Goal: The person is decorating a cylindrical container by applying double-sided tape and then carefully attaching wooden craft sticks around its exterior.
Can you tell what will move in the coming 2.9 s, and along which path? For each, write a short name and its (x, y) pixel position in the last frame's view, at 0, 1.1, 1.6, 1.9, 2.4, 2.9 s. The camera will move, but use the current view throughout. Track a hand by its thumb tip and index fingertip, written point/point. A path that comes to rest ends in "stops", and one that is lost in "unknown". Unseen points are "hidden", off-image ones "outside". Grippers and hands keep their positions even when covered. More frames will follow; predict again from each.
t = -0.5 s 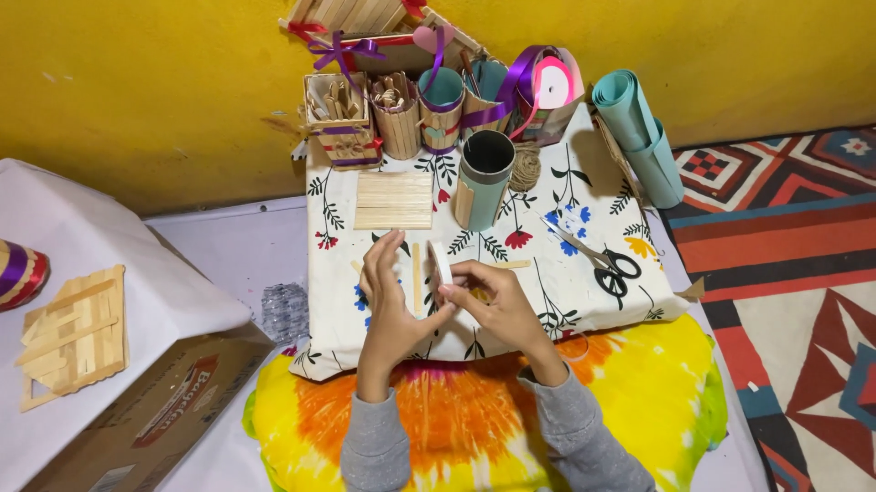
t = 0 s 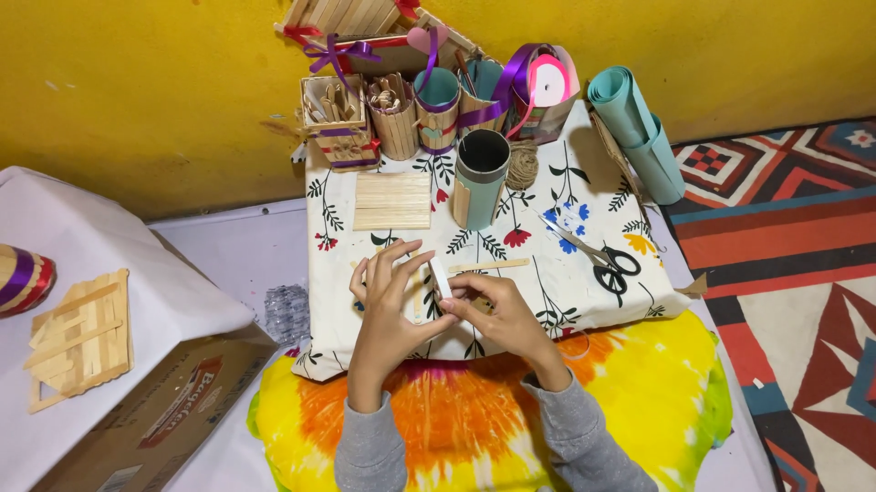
black-handled scissors: (598, 257) (603, 257) (590, 273) (510, 277) (492, 262) (494, 260)
left hand: (461, 318)/(437, 256) (451, 310)/(423, 252) (442, 312)/(417, 250) (440, 310)/(419, 248) (443, 321)/(426, 252) (446, 326)/(432, 255)
right hand: (446, 302)/(439, 288) (615, 281)/(623, 269) (600, 315)/(605, 275) (541, 303)/(543, 272) (527, 280)/(531, 257) (528, 271)/(527, 257)

